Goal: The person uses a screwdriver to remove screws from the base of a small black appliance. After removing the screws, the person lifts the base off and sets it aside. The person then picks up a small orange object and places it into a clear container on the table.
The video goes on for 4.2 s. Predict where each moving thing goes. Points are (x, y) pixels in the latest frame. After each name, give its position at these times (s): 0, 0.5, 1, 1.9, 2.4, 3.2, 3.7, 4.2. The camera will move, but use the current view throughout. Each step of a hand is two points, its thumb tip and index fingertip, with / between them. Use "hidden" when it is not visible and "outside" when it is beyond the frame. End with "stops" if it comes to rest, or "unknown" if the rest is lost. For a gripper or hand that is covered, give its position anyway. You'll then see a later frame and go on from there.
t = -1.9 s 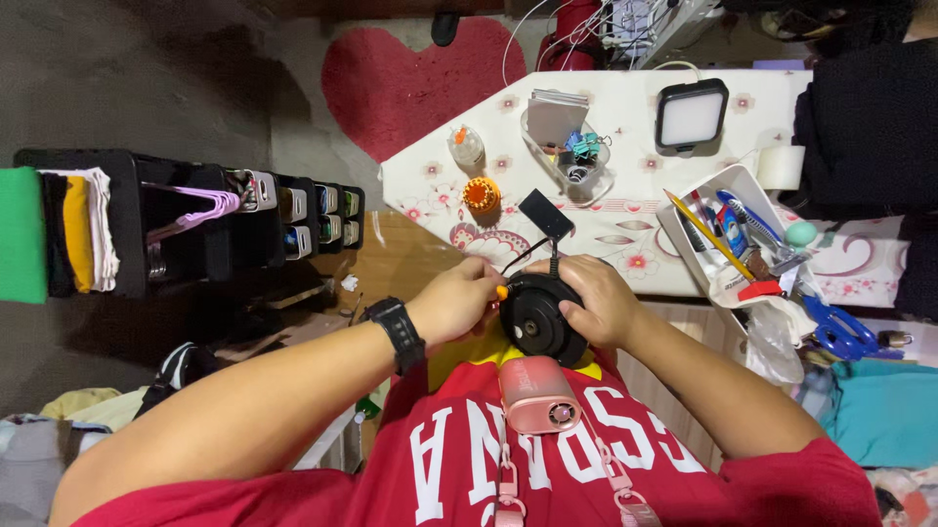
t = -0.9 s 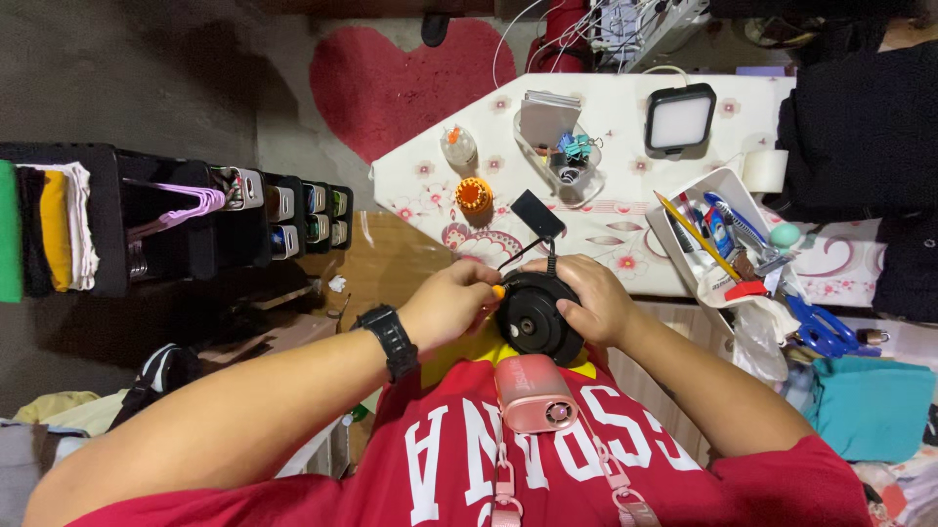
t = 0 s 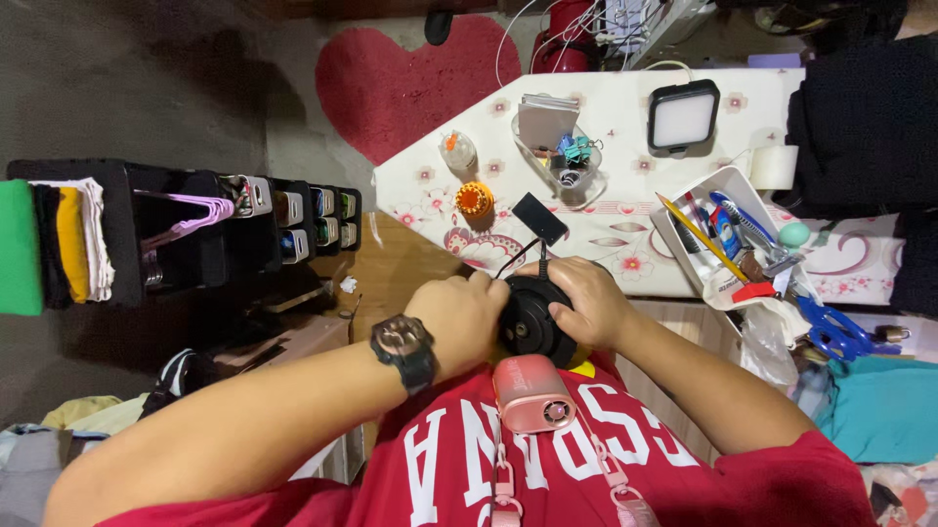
steel and black electric kettle: (533, 321) (536, 319) (538, 319) (535, 320) (538, 317) (571, 380) (573, 423) (606, 423)
orange-handled screwdriver: (494, 298) (491, 299) hidden hidden hidden (512, 283) (568, 273) (606, 261)
left hand: (486, 322)/(486, 301) (493, 291)/(504, 291) (492, 319)/(492, 298) (488, 316)/(494, 301) (489, 318)/(496, 292) (476, 321)/(513, 296) (541, 319)/(556, 292) (510, 485)/(542, 388)
right hand: (548, 311)/(528, 270) (556, 309)/(531, 271) (554, 312)/(530, 272) (552, 313)/(527, 272) (555, 312)/(530, 272) (623, 373)/(589, 337) (626, 424)/(602, 385) (692, 410)/(646, 369)

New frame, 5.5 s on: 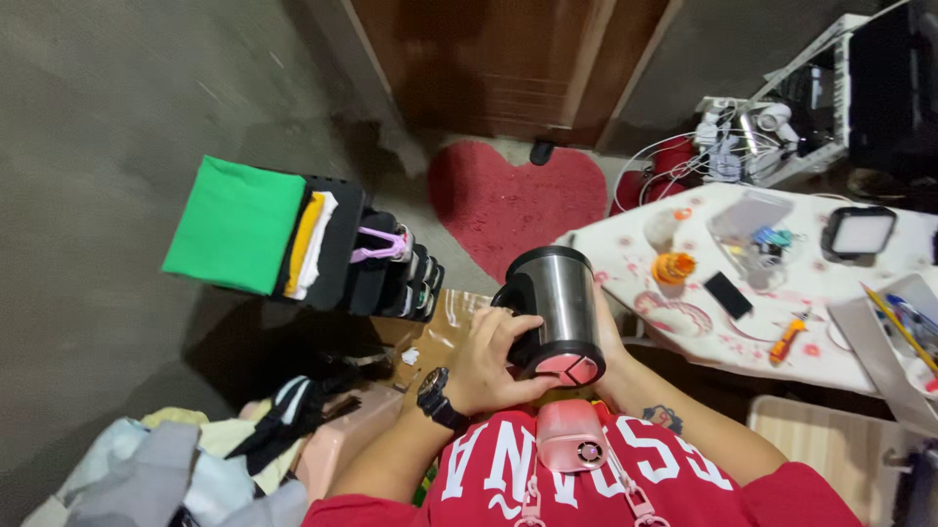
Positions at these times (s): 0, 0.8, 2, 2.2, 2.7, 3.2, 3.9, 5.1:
steel and black electric kettle: (554, 313) (516, 191) outside outside (704, 147) (829, 276) (920, 497) outside
left hand: (549, 380)/(534, 321) (506, 243)/(470, 207) outside outside (606, 201)/(591, 201) (684, 300)/(657, 290) (880, 481)/(826, 462) (880, 483)/(842, 468)
right hand: (590, 275)/(544, 282) (547, 210)/(495, 242) (613, 148)/(598, 147) (648, 126)/(626, 118) (686, 197)/(660, 177) (710, 376)/(688, 364) (744, 513)/(771, 505) outside

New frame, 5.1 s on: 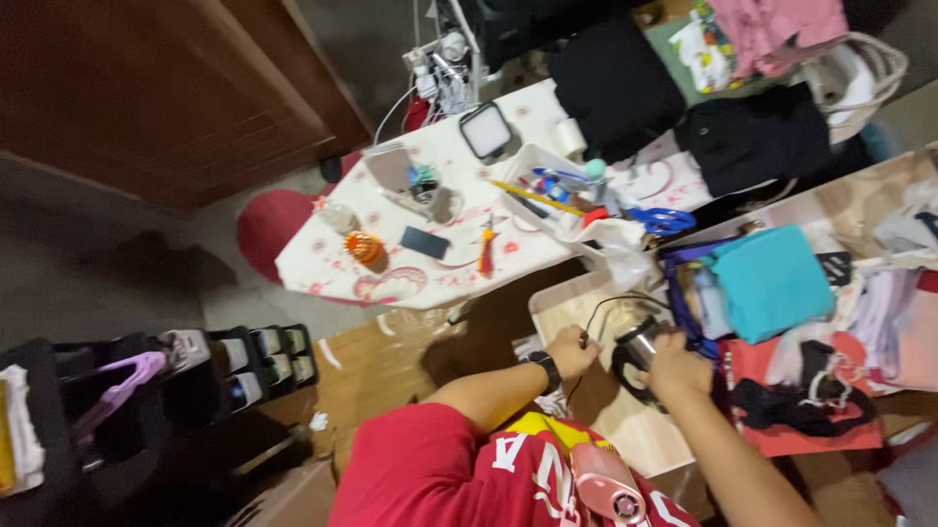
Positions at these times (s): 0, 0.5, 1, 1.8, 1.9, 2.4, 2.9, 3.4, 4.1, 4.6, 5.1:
orange-handled screwdriver: (487, 249) (481, 250) (466, 273) (370, 284) (359, 286) (326, 265) (321, 268) (336, 260) (346, 246) (364, 250) (361, 253)
left hand: (604, 342)/(587, 342) (497, 282)/(495, 266) (466, 310)/(468, 292) (377, 312)/(372, 295) (367, 305)/(335, 272) (339, 274)/(318, 257) (331, 276)/(311, 260) (340, 267)/(325, 251) (344, 252)/(333, 237) (328, 238)/(314, 210) (337, 232)/(315, 207)
right hand: (633, 378)/(668, 339) (633, 412)/(641, 351) (598, 418)/(621, 349) (440, 245)/(441, 244) (424, 245)/(426, 236) (382, 241)/(386, 236) (376, 233)/(384, 230) (376, 239)/(379, 232) (386, 244)/(381, 235) (380, 264)/(375, 221) (367, 272)/(367, 241)

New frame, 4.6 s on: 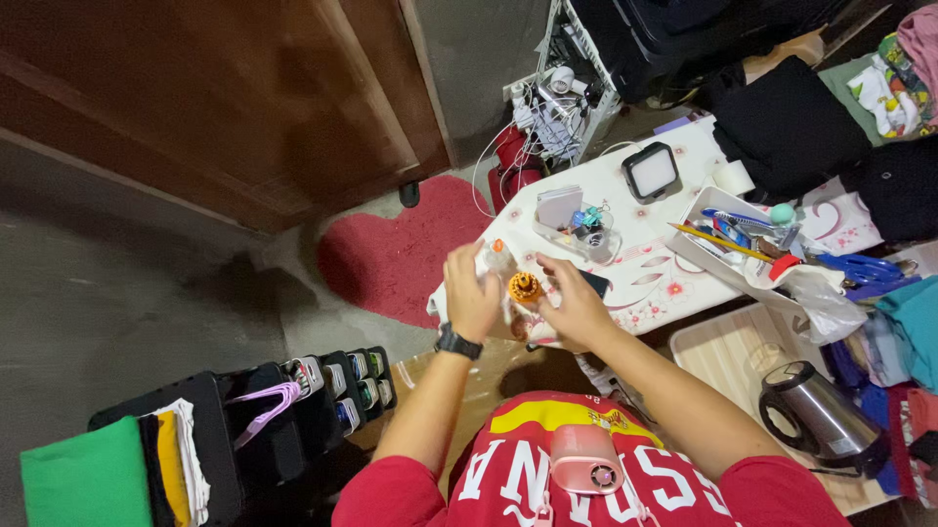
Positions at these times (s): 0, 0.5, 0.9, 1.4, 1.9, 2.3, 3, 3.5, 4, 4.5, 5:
orange screwdriver bit holder: (526, 291) (530, 294) (531, 303) hidden hidden hidden (552, 317) (641, 304) stops
clear screwdriver case cover with orange loop: (497, 259) (488, 260) (527, 289) (545, 289) (543, 286) (538, 293) (546, 313) (651, 302) (654, 293) (645, 301) (646, 299)
flat black rectangular device: (594, 283) (594, 283) (594, 283) (594, 283) (594, 283) (594, 283) (594, 283) (584, 298) (573, 316) (554, 284) (551, 234)
left hand: (490, 270)/(479, 240) (496, 263)/(475, 237) (521, 305)/(520, 267) (539, 295)/(534, 278) (537, 287)/(517, 284) (531, 305)/(520, 302) (546, 322)/(530, 312) (581, 294)/(562, 270) (562, 319)/(569, 304) (545, 291)/(552, 278) (551, 242)/(553, 207)
right hand: (541, 299)/(540, 256) (524, 306)/(528, 275) (521, 310)/(540, 262) (525, 312)/(548, 266) (521, 316)/(545, 269) (520, 308)/(542, 267) (526, 333)/(545, 287) (628, 309)/(653, 296) (631, 309)/(665, 287) (625, 315)/(657, 293) (625, 313)/(656, 293)

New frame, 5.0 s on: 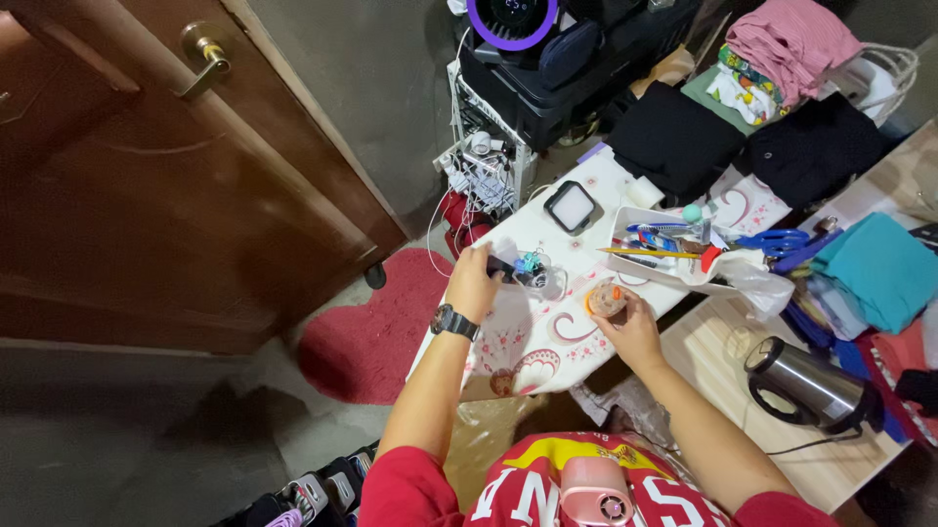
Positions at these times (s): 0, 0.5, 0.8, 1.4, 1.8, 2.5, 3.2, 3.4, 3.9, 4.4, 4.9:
orange screwdriver bit holder: (601, 303) (601, 300) (548, 255) (495, 254) (465, 249) (469, 257) (499, 257) (497, 262) (498, 261) (498, 260) (504, 270)
clear screwdriver case cover with orange loop: (608, 299) (622, 304) (576, 243) (494, 233) (436, 245) (441, 263) (482, 252) (491, 252) (509, 251) (501, 248) (507, 255)
flat black rectangular device: (498, 266) (515, 270) (518, 268) hidden hidden hidden hidden hidden hidden hidden hidden
stack of grey cards: hidden hidden hidden hidden (505, 260) (509, 253) (527, 263) stops
left hand: (500, 275)/(491, 242) (507, 299)/(507, 272) (510, 294)/(505, 268) (497, 266)/(473, 249) (458, 248)/(438, 237) (464, 267)/(445, 255) (503, 259)/(483, 243) (509, 262)/(485, 239) (512, 268)/(494, 239) (513, 268)/(495, 232) (508, 274)/(498, 241)
right hand: (595, 317)/(617, 290) (597, 318)/(615, 287) (553, 270)/(566, 234) (504, 266)/(495, 226) (514, 264)/(505, 244) (503, 248)/(511, 234) (541, 260)/(524, 254) (534, 253)/(522, 250) (535, 248)/(522, 232) (558, 252)/(556, 238) (527, 268)/(552, 282)

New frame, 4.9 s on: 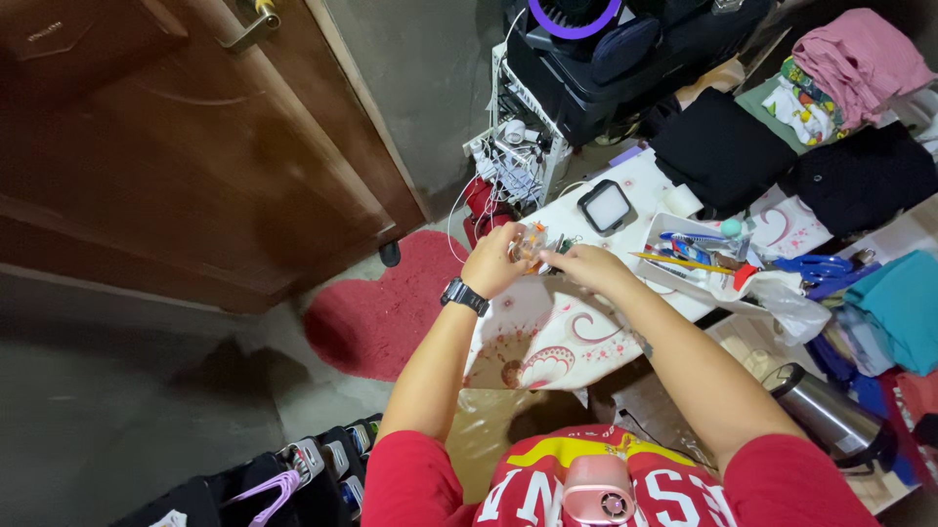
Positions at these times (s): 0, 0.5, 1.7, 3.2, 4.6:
orange screwdriver bit holder: (525, 258) (532, 262) (530, 279) (537, 275) (535, 266)
clear screwdriver case cover with orange loop: (529, 243) (530, 243) (520, 265) (526, 265) (525, 258)
left hand: (528, 261)/(522, 228) (535, 264)/(527, 228) (523, 282)/(526, 251) (541, 268)/(518, 225) (532, 268)/(518, 236)
right hand: (547, 259)/(569, 276) (552, 256)/(569, 272) (548, 272)/(559, 281) (592, 237)/(600, 233) (537, 250)/(534, 235)

